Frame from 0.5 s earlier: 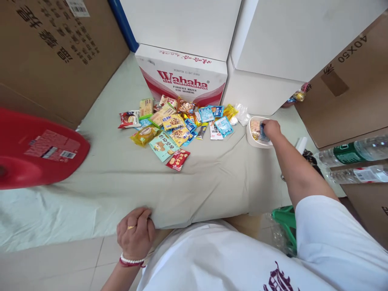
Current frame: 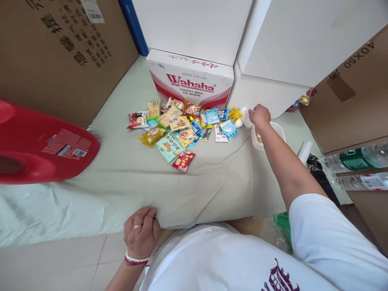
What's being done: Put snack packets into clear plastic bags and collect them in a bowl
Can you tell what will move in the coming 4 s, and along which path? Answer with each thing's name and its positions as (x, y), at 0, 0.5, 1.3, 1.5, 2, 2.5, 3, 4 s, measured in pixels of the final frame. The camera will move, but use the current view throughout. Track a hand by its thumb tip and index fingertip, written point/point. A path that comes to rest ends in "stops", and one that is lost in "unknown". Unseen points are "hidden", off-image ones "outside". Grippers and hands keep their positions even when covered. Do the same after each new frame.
empty clear plastic bag: (247, 116) (244, 134) (236, 176) (233, 176) (226, 183) (232, 185) (208, 180) (215, 176)
left hand: (153, 216)/(157, 211) (147, 222)/(152, 219) (209, 186)/(206, 190) (217, 186)/(214, 192) (219, 187)/(214, 190) (204, 185)/(202, 188) (192, 174)/(188, 178) (224, 184)/(221, 190)

